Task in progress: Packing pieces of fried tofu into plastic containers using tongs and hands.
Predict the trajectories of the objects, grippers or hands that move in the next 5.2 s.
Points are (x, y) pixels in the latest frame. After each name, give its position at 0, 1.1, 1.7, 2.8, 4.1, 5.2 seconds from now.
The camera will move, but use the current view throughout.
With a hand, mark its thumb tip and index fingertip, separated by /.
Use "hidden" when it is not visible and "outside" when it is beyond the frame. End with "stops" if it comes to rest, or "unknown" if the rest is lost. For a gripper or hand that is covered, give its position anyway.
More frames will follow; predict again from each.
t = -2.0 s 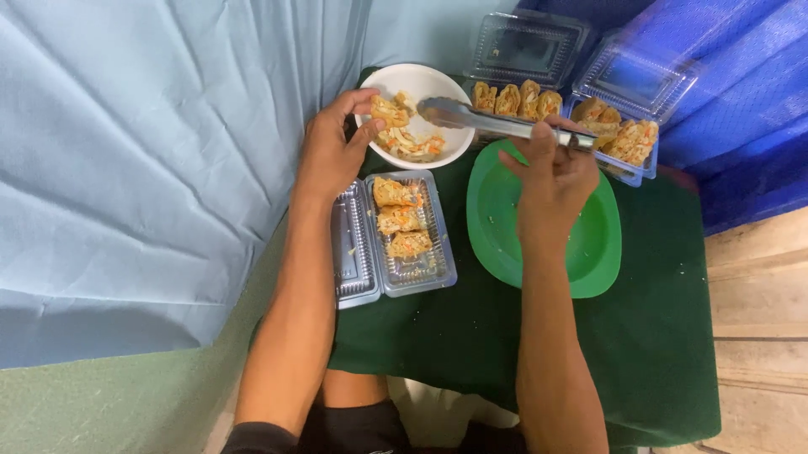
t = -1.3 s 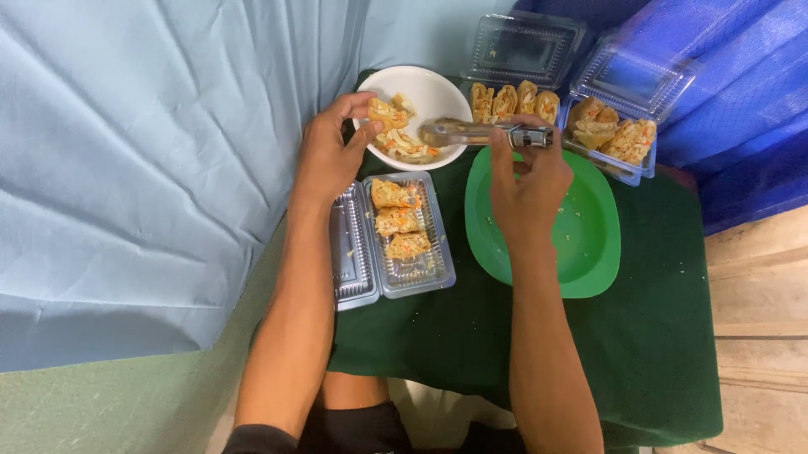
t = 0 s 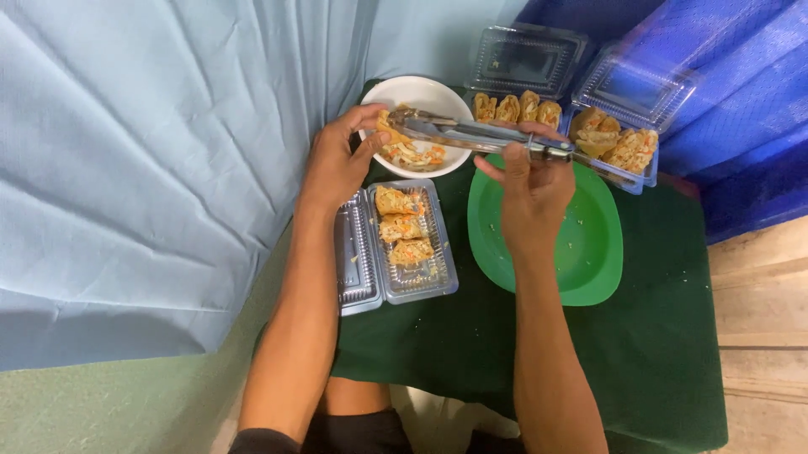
metal tongs: (486, 136) (503, 128) (475, 140) (497, 138) (491, 138) (512, 130)
right hand: (517, 138)/(523, 125) (506, 140)/(532, 122) (480, 148)/(494, 131) (514, 143)/(531, 125) (510, 149)/(532, 125) (546, 141)/(563, 122)

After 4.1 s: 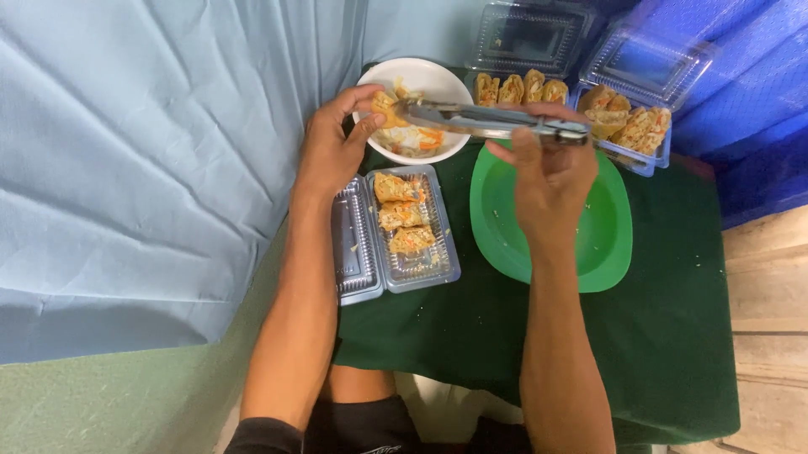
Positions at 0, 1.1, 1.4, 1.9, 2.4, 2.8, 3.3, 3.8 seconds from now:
metal tongs: (492, 121) (514, 112) (516, 116) (520, 126) (523, 136) (526, 144) (526, 147) (552, 136)
stuffed fried tofu piece: (388, 110) (390, 108) (392, 99) (412, 107) (435, 116) (457, 124) (434, 127) (420, 119)
left hand: (381, 121)/(380, 90) (379, 118)/(379, 87) (377, 110)/(378, 74) (400, 163)/(394, 145) (456, 177)/(451, 168) (446, 142)/(436, 107) (426, 145)/(417, 111) (412, 134)/(406, 104)
right hand: (513, 133)/(535, 107) (550, 123)/(568, 102) (545, 126)/(566, 109) (535, 165)/(531, 159) (531, 182)/(530, 190) (532, 154)/(558, 135) (556, 152)/(575, 134) (587, 149)/(606, 134)

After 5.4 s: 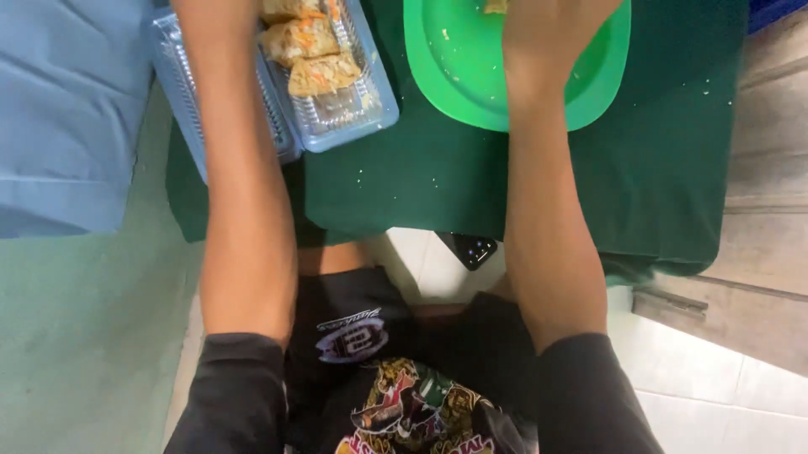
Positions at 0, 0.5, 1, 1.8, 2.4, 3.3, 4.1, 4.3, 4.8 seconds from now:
left hand: (321, 2)/outside (336, 47)/(333, 39) outside outside outside outside outside outside outside
right hand: (552, 1)/outside (540, 46)/(586, 14) outside outside outside outside outside outside outside

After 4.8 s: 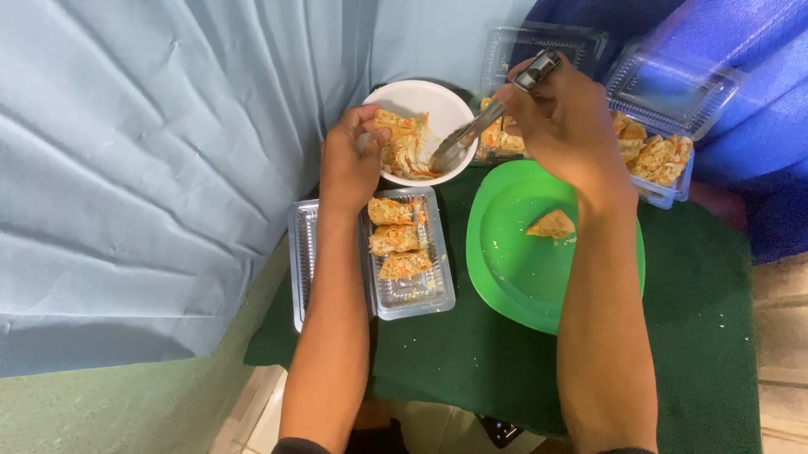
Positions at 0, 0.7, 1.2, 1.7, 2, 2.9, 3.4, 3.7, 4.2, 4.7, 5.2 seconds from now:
metal tongs: (492, 113) (508, 70) (512, 65) (466, 124) (502, 130) (479, 109) (448, 137) (502, 122) (494, 122) (460, 122) (510, 115)
stuffed fried tofu piece: (395, 125) (402, 126) (402, 125) (392, 109) (391, 105) (383, 94) (388, 97) (389, 100) (388, 101) (388, 104) (394, 112)
left hand: (382, 136)/(378, 110) (390, 142)/(387, 114) (389, 137)/(385, 115) (385, 119)/(376, 99) (383, 115)/(375, 96) (370, 108)/(364, 88) (375, 108)/(367, 88) (377, 110)/(368, 90) (376, 112)/(370, 90) (376, 114)/(371, 92) (381, 113)/(376, 96)
right hand: (504, 97)/(511, 83) (538, 52)/(551, 31) (547, 56)/(568, 29) (491, 115)/(502, 108) (527, 110)/(542, 111) (511, 93)/(515, 86) (459, 144)/(473, 117) (514, 122)/(539, 103) (513, 120)/(534, 106) (487, 110)/(493, 117) (557, 105)/(561, 104)

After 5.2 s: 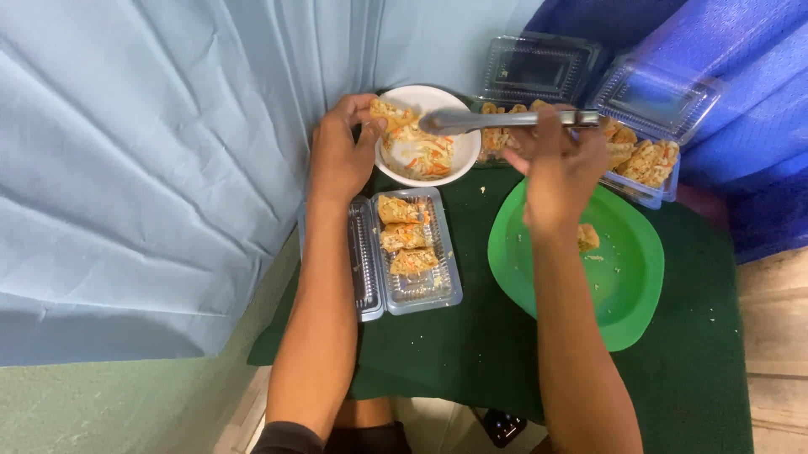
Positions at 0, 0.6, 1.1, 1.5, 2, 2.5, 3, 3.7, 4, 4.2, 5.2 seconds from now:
metal tongs: (508, 120) (500, 112) (499, 115) (506, 111) (513, 118) (512, 112) (495, 121) (511, 123) (513, 124) (530, 113) (499, 120)
stuffed fried tofu piece: (393, 117) (401, 123) (402, 122) (402, 123) (398, 123) (405, 124) (407, 126) (403, 128) (405, 131) (409, 126) (390, 108)
left hand: (380, 117)/(375, 101) (392, 123)/(389, 109) (393, 125)/(391, 109) (393, 125)/(392, 109) (392, 124)/(389, 107) (396, 126)/(393, 108) (405, 130)/(397, 112) (400, 130)/(397, 115) (402, 134)/(397, 120) (399, 132)/(393, 118) (380, 110)/(372, 100)
right hand: (554, 110)/(556, 110) (555, 110)/(565, 94) (546, 111)/(555, 100) (557, 113)/(567, 98) (571, 111)/(576, 99) (577, 105)/(576, 102) (556, 117)/(550, 126) (567, 106)/(564, 113) (564, 105)/(566, 107) (596, 105)/(594, 105) (519, 110)/(535, 101)

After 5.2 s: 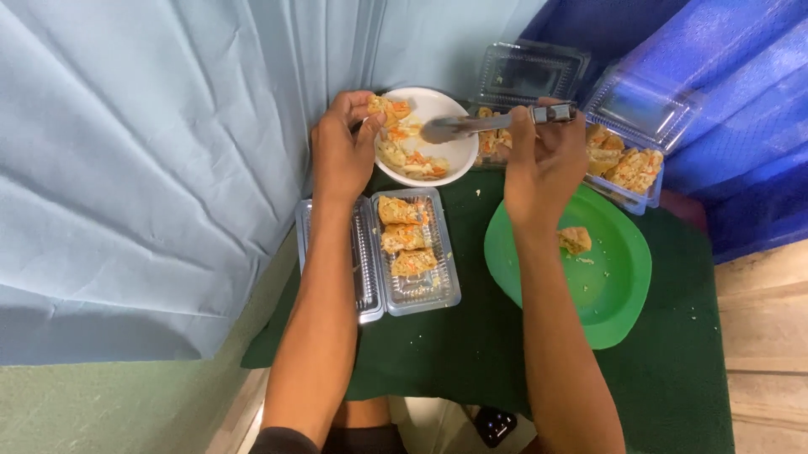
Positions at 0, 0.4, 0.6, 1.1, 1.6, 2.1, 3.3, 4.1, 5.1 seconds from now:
metal tongs: (497, 122) (491, 127) (478, 127) (494, 121) (504, 116) (467, 123) (508, 116) (511, 119) (529, 118)
stuffed fried tofu piece: (389, 110) (388, 110) (388, 110) (389, 112) (390, 112) (389, 113) (403, 125) (411, 123) (413, 128)
left hand: (380, 112)/(371, 101) (380, 110)/(372, 100) (380, 112)/(372, 101) (380, 111)/(374, 100) (380, 111)/(374, 100) (381, 113)/(373, 100) (393, 127)/(391, 114) (403, 124)/(401, 103) (403, 128)/(399, 108)
right hand: (518, 113)/(533, 105) (508, 117)/(524, 107) (492, 118)/(506, 107) (509, 117)/(527, 105) (525, 112)/(542, 100) (470, 116)/(481, 109) (564, 116)/(571, 108) (573, 123)/(578, 109) (598, 120)/(597, 110)

